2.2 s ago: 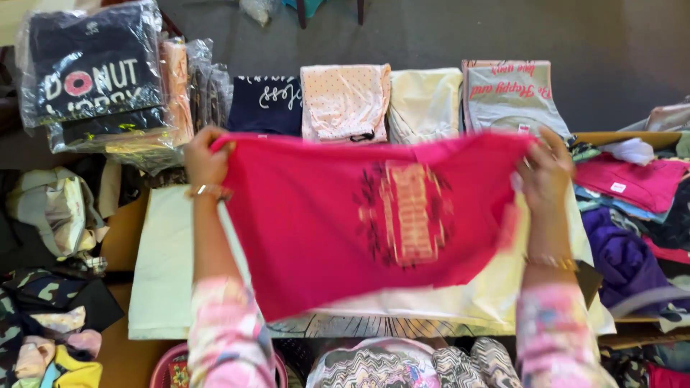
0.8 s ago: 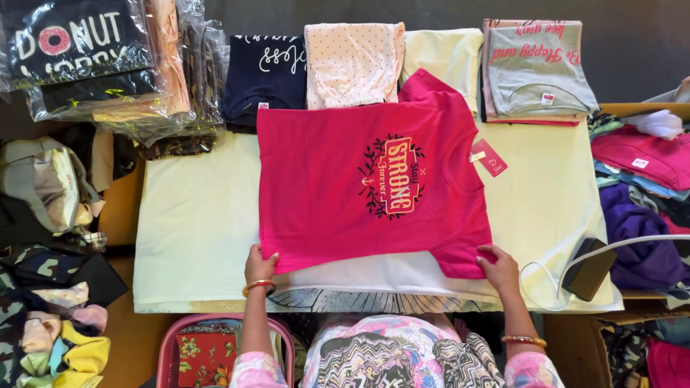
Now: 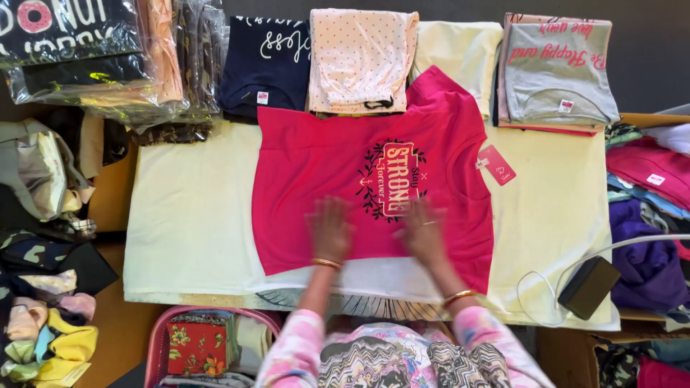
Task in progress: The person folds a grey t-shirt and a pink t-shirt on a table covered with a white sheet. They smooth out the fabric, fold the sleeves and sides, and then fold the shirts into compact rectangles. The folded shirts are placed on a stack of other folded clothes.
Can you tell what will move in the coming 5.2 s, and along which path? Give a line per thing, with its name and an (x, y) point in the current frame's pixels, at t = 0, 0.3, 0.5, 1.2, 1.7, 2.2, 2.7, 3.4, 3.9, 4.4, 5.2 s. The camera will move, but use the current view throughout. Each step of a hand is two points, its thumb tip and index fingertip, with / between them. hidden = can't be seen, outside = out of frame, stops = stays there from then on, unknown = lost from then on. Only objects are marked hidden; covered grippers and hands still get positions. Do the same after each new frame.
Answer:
pink printed t-shirt: (374, 185) (368, 181) (371, 181) (366, 184) (373, 184) (366, 227) (364, 233) (369, 233) (372, 233) (375, 232) (428, 110)
left hand: (349, 226)/(341, 203) (323, 207)/(305, 182) (327, 201)/(312, 180) (267, 220)/(248, 210) (271, 222)/(260, 225) (260, 255)/(240, 246) (339, 232)/(334, 205) (305, 184)/(288, 163) (258, 181)/(237, 172) (255, 183)/(250, 185) (213, 138)/(210, 123)
right hand: (402, 228)/(410, 202) (428, 213)/(440, 184) (426, 218)/(439, 190) (450, 210)/(466, 185) (482, 218)/(490, 219) (475, 278)/(483, 270) (413, 236)/(415, 212) (465, 179)/(482, 162) (471, 186)/(489, 172) (491, 189)/(497, 182) (638, 136)/(642, 132)

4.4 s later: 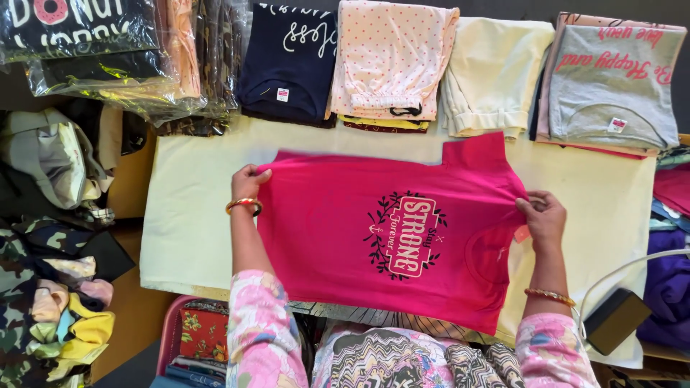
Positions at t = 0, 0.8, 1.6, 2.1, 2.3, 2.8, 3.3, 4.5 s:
pink printed t-shirt: (388, 233) (459, 123) (404, 201) (406, 204) stops
left hand: (270, 172)/(265, 174) (227, 138)/(223, 123) (280, 233)/(272, 229) (291, 236)/(286, 227) (308, 227)/(314, 216) (302, 225)/(288, 218) (294, 230)/(284, 233) (318, 235)/(301, 218)
right hand: (517, 199)/(526, 193) outside (530, 256)/(532, 249) (507, 253)/(511, 244) (469, 237)/(476, 223) (489, 240)/(503, 223) (506, 251)/(528, 238) (475, 244)/(496, 218)

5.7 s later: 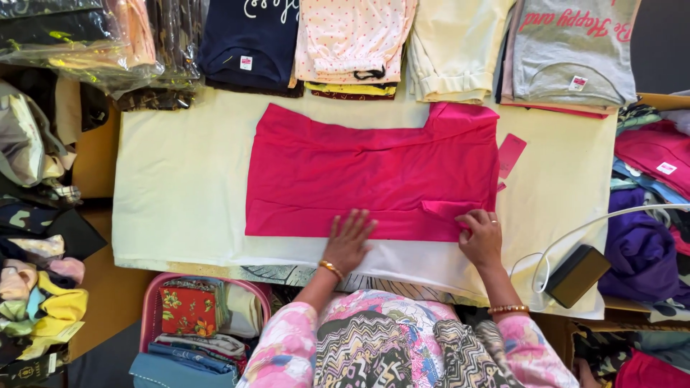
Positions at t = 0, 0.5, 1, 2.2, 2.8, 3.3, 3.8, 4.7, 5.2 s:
pink printed t-shirt: (373, 179) (377, 183) (398, 171) (381, 188) (383, 177) (382, 176) (380, 176) (376, 172) (383, 178)
left hand: (370, 245)/(374, 220) (285, 175)/(266, 153) (300, 128)/(300, 103) (271, 150)/(270, 142) (274, 125)/(274, 119) (358, 183)/(361, 169) (395, 193)/(404, 186) (430, 178)/(435, 166) (308, 175)/(291, 154)
right hand: (466, 229)/(458, 221) (486, 125)/(495, 119) (499, 110)/(501, 85) (502, 154)/(497, 148) (499, 144)/(504, 135) (472, 180)/(470, 178) (479, 199)/(469, 191) (475, 178)/(480, 165) (451, 195)/(468, 171)

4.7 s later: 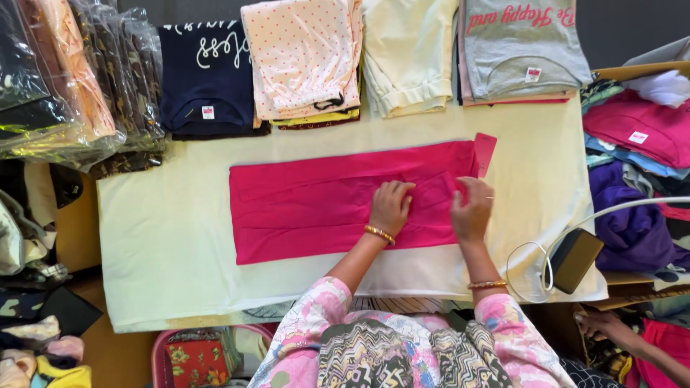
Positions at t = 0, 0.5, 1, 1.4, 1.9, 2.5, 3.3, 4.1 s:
pink printed t-shirt: (356, 203) (364, 205) (369, 208) (370, 207) (375, 205) (368, 206) (374, 202) (377, 200)
left hand: (410, 199)/(413, 186) (291, 215)/(270, 198) (307, 216)/(293, 195) (320, 215)/(311, 191) (235, 217)/(220, 203) (241, 220)/(243, 211) (259, 247)/(233, 246) (293, 256)/(289, 249)
right hand: (454, 192)/(456, 180) (435, 209)/(448, 184) (433, 204)/(450, 179) (445, 204)/(462, 181) (445, 204)/(462, 182) (443, 204)/(460, 182) (336, 197)/(332, 189) (291, 169)/(281, 172)

